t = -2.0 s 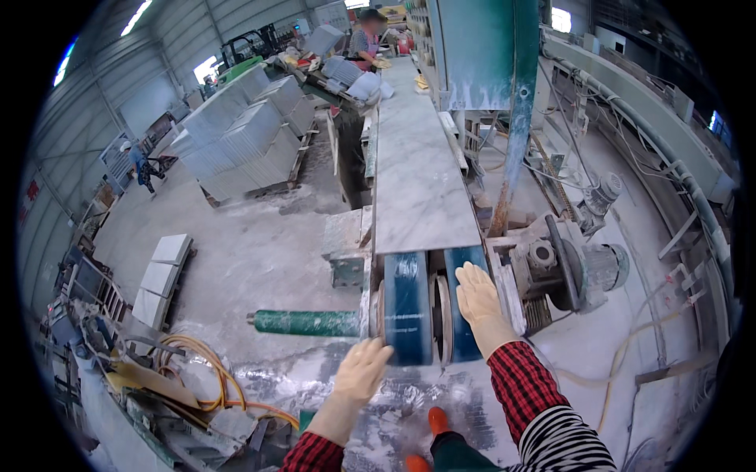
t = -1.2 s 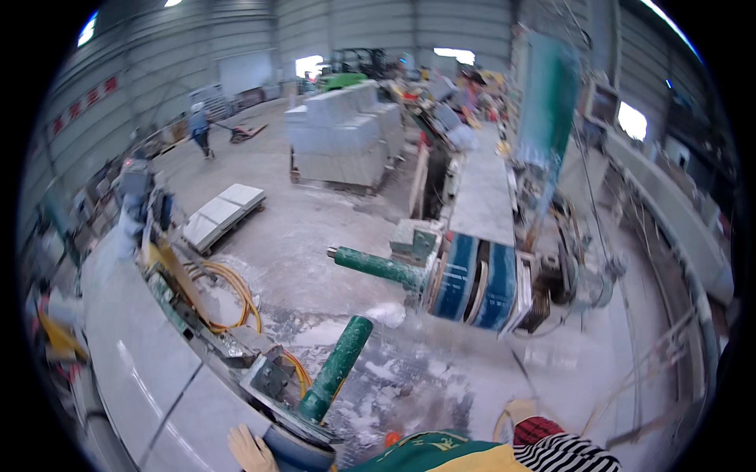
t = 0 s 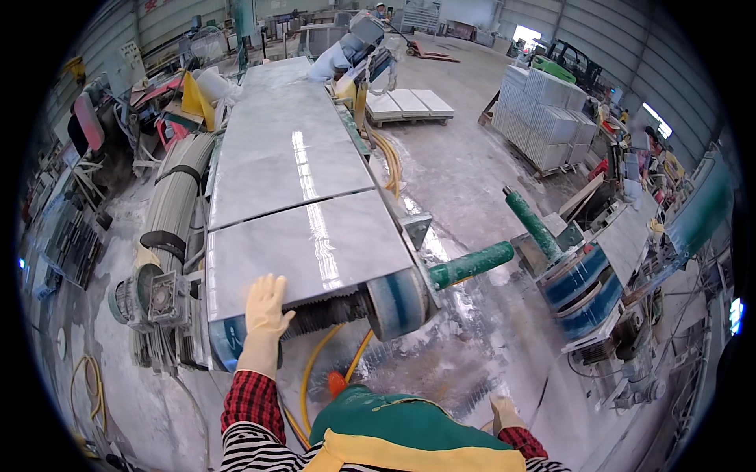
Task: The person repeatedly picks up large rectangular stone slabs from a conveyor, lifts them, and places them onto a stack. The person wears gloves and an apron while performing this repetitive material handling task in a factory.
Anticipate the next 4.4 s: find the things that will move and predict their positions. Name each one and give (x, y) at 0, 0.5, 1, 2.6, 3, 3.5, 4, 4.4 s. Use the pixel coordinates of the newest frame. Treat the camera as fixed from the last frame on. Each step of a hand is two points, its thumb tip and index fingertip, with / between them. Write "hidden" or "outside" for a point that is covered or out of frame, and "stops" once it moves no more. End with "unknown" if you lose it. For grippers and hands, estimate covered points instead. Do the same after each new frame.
polished gray rectangular stone slab: (307, 250) (307, 250) (318, 243) (277, 245) (282, 245) (279, 239) (297, 263) (302, 297)
left hand: (291, 313)/(281, 278) (294, 294)/(301, 274) (259, 282)/(279, 258) (271, 271)/(270, 251) (257, 288)/(251, 269) (241, 275)/(238, 263) (264, 307)/(263, 292) (272, 360)/(272, 337)
right hand: (491, 394)/(493, 399) (431, 314)/(431, 307) (389, 309)/(388, 302) (340, 261)/(335, 268) (353, 246)/(350, 255) (353, 239)/(355, 247) (352, 273)/(350, 291) (368, 325)/(363, 340)

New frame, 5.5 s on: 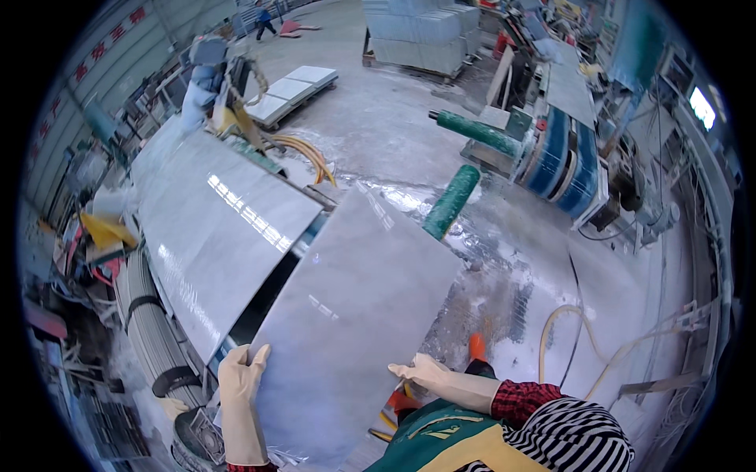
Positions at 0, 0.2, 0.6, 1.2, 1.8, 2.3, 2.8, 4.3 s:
polished gray rectangular stone slab: (348, 322) (419, 256) (564, 182) (600, 180) (594, 169) (584, 132) (582, 133) (586, 117)
left hand: (267, 350)/(254, 357) (304, 305)/(292, 314) (469, 205)/(456, 222) (504, 193)/(482, 205) (508, 182)/(494, 198) (523, 160)/(513, 167) (508, 191)/(508, 208) (518, 163)/(518, 177)
right hand: (390, 367)/(408, 374) (422, 314)/(426, 319) (546, 218)/(543, 225) (586, 251)/(585, 238) (573, 269)/(561, 276) (581, 236)/(573, 245) (581, 231)/(572, 246) (586, 196)/(580, 206)

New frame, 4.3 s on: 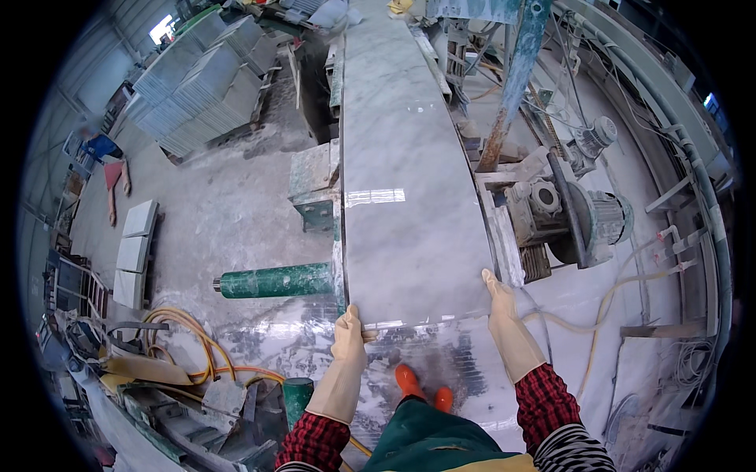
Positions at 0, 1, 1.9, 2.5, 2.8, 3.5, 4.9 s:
polished gray rectangular stone slab: (415, 224) (331, 251) stops
left hand: (348, 303)/(362, 314) outside outside outside outside outside outside
right hand: (482, 270)/(479, 276) (505, 332)/(492, 346) (452, 352)/(452, 362) (310, 471)/(321, 469) outside outside outside

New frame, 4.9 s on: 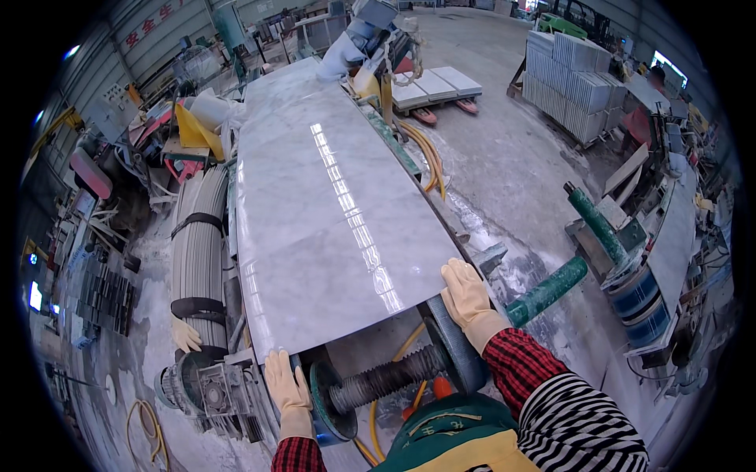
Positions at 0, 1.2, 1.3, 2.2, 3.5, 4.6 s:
left hand: (296, 370)/(281, 352) (297, 375)/(284, 357) (297, 375)/(283, 357) (300, 379)/(285, 362) (301, 384)/(286, 367) (302, 389)/(289, 372)
right hand: (448, 288)/(446, 271) (451, 292)/(449, 275) (451, 292)/(449, 275) (450, 298)/(451, 280) (455, 303)/(454, 285) (458, 307)/(456, 289)

